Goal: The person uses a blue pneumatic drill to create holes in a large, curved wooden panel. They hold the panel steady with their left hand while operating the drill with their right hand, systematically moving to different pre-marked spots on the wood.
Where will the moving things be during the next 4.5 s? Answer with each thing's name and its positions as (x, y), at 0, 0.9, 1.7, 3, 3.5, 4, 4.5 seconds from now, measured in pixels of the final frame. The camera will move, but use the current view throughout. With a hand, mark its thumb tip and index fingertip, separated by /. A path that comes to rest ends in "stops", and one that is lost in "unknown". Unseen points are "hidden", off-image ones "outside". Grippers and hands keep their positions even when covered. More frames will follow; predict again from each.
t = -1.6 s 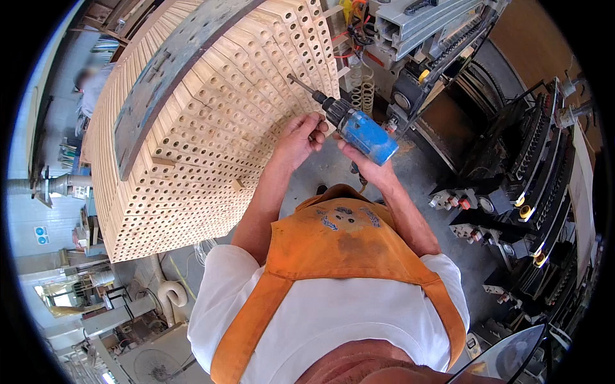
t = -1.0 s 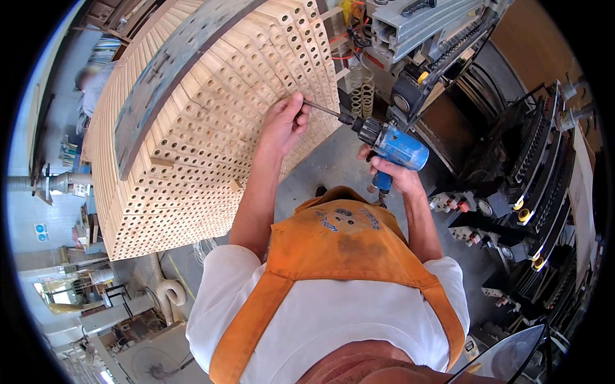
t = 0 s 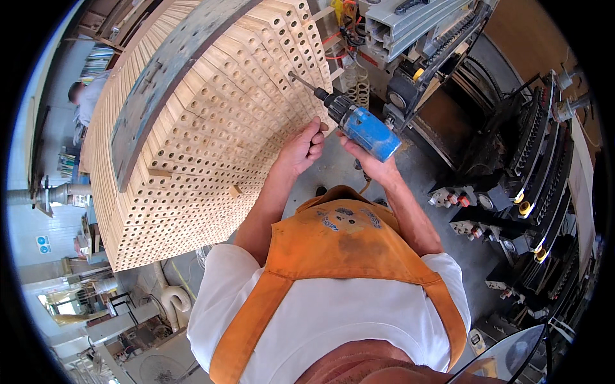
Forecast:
blue pneumatic drill: (363, 129) (393, 136) (367, 126) (388, 141) (379, 145) (365, 139) (359, 132)
left hand: (313, 119)/(325, 128) (290, 90)/(302, 93) (316, 109)/(321, 103) (279, 97)/(294, 100) (284, 92)/(297, 89) (283, 83)/(294, 76) (326, 164)/(335, 170)
right hand: (343, 143)/(344, 130) (373, 152)/(368, 138) (345, 141)/(345, 126) (367, 158)/(362, 146) (355, 161)/(352, 145) (340, 150)/(338, 137) (339, 145)/(336, 134)

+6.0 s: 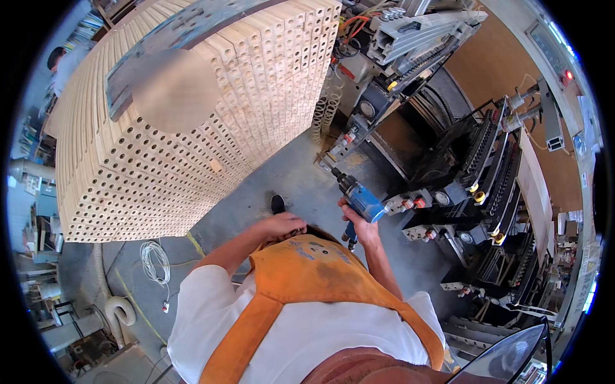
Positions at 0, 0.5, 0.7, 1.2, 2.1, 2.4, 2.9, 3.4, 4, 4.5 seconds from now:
blue pneumatic drill: (359, 198) (385, 193) (384, 180) (380, 145) (372, 145) (353, 151) (338, 140) (340, 135) (360, 145) (339, 143)
handful of small metal threaded inserts: hidden (318, 212) (317, 198) (299, 160) (291, 110) (287, 111) (280, 120) (281, 135) (277, 120) (278, 112)
left hand: (304, 224)/(302, 232) (333, 203)/(340, 210) (328, 190)/(334, 198) (308, 147)/(315, 152) (298, 88)/(305, 98) (291, 88)/(298, 93) (284, 102)/(293, 103) (287, 114)/(295, 117) (278, 97)/(287, 101) (278, 90)/(286, 88)
right hand: (345, 206)/(345, 199) (369, 198)/(369, 190) (366, 184)/(368, 177) (360, 150)/(360, 139) (355, 156)/(351, 146) (333, 158)/(331, 146) (318, 146)/(319, 135) (319, 143)/(320, 130) (340, 157)/(337, 148) (317, 151)/(316, 140)

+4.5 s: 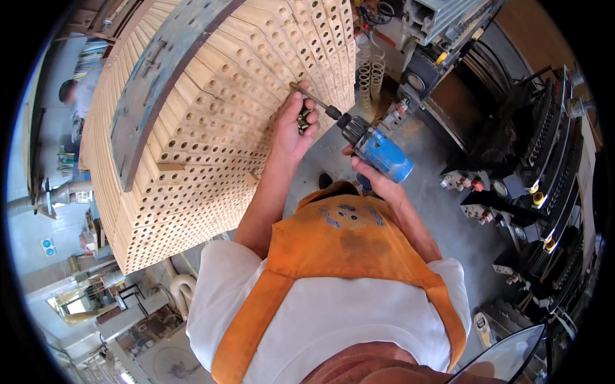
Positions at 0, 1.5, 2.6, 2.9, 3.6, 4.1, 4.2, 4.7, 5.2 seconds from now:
blue pneumatic drill: (379, 150) (395, 160) (372, 145) (374, 160) (385, 140) (380, 136) (379, 135) (406, 148) (399, 157)
handful of small metal threaded inserts: (303, 119) (296, 125) (318, 150) (293, 129) (309, 104) (323, 142) (323, 144) (297, 117) (300, 110)
left hand: (296, 94)/(307, 86) (297, 100)/(308, 103) (320, 126)/(332, 128) (289, 102)/(300, 101) (300, 77)/(315, 73) (326, 122)/(338, 124) (326, 124)/(339, 124) (288, 88)/(307, 93) (294, 80)/(310, 87)
right hand: (352, 161)/(351, 147) (372, 172)/(369, 156) (347, 157)/(348, 139) (354, 166)/(355, 148) (360, 151)/(359, 136) (355, 149)/(357, 135) (354, 149)/(357, 134) (382, 167)/(377, 147) (370, 167)/(369, 150)

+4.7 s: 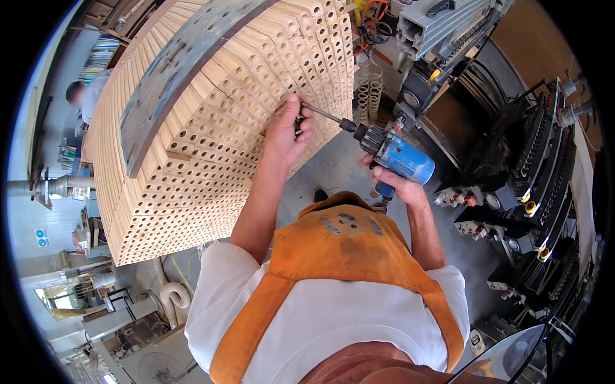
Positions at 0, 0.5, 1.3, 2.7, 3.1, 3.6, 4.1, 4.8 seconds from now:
blue pneumatic drill: (398, 156) (391, 164) (369, 154) (404, 162) (390, 157) (377, 142) (378, 137) (379, 134)
handful of small metal threaded inserts: (298, 124) (301, 117) (304, 129) (300, 127) (309, 111) (318, 132) (329, 164) (317, 172)
left hand: (291, 97)/(308, 102) (297, 89)/(311, 97) (300, 101)/(316, 104) (301, 99)/(314, 100) (305, 86)/(319, 84) (321, 109)/(330, 112) (333, 144)/(346, 149) (324, 151)/(335, 153)
right hand: (375, 173)/(370, 155) (364, 172)/(362, 157) (343, 164)/(343, 148) (382, 176)/(377, 162) (365, 165)/(364, 152) (353, 155)/(354, 140) (352, 149)/(353, 137) (354, 147)/(351, 137)

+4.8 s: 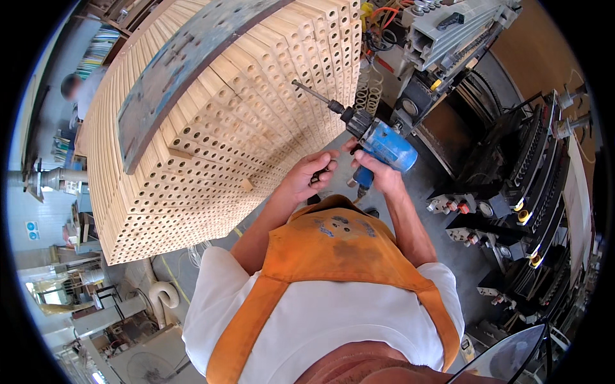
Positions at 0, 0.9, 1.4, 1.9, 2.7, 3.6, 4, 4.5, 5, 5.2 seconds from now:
blue pneumatic drill: (381, 141) (371, 160) (411, 167) (397, 154) (370, 150) (409, 159) (391, 153) (387, 140) (384, 137) (400, 155)
handful of small metal threaded inserts: (317, 176) (313, 163) (313, 131) (307, 111) (324, 166) (300, 126) (309, 108) (327, 139) (319, 157) (301, 117)
left hand: (325, 155)/(336, 157) (320, 141)/(330, 140) (315, 105)/(327, 109) (299, 82)/(314, 74) (329, 143)/(336, 150) (298, 99)/(314, 102) (304, 79)/(319, 76) (332, 115)/(343, 122) (327, 137)/(336, 137) (302, 94)/(314, 96)
right hand: (357, 152)/(353, 143) (351, 167)/(353, 155) (388, 182)/(385, 165) (368, 162)/(367, 144) (349, 161)/(350, 147) (386, 175)/(380, 158) (363, 162)/(363, 146) (360, 152)/(360, 137) (357, 150)/(359, 137) (373, 164)/(373, 147)

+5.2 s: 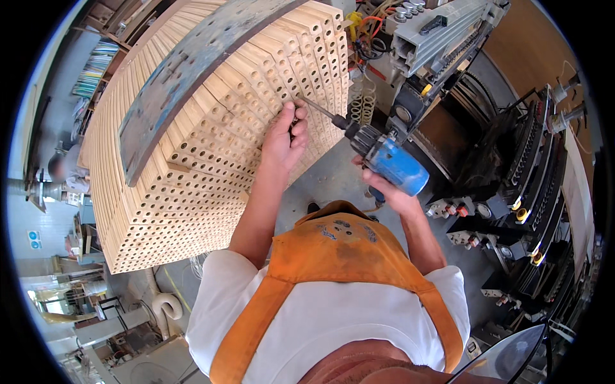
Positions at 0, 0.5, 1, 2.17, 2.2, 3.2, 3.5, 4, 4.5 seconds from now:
blue pneumatic drill: (390, 161) (398, 153) (380, 139) (400, 139) (396, 135) (402, 145) (416, 154) (404, 135) (393, 123)
handful of small metal threaded inserts: (293, 130) (312, 110) (325, 147) (316, 97) (315, 96) (316, 132) (310, 118) (315, 91) (343, 146)
left hand: (293, 107)/(305, 108) (308, 84)/(323, 85) (329, 125)/(341, 127) (312, 71)/(328, 71) (312, 71)/(327, 71) (315, 113)/(327, 113) (311, 92)/(325, 92) (313, 66)/(327, 62) (347, 127)/(354, 135)
right hand: (363, 172)/(363, 155) (373, 165)/(370, 150) (355, 152)/(355, 137) (374, 148)/(371, 135) (372, 146)/(370, 133) (378, 155)/(377, 138) (394, 168)/(390, 151) (378, 145)/(375, 131) (368, 136)/(367, 123)

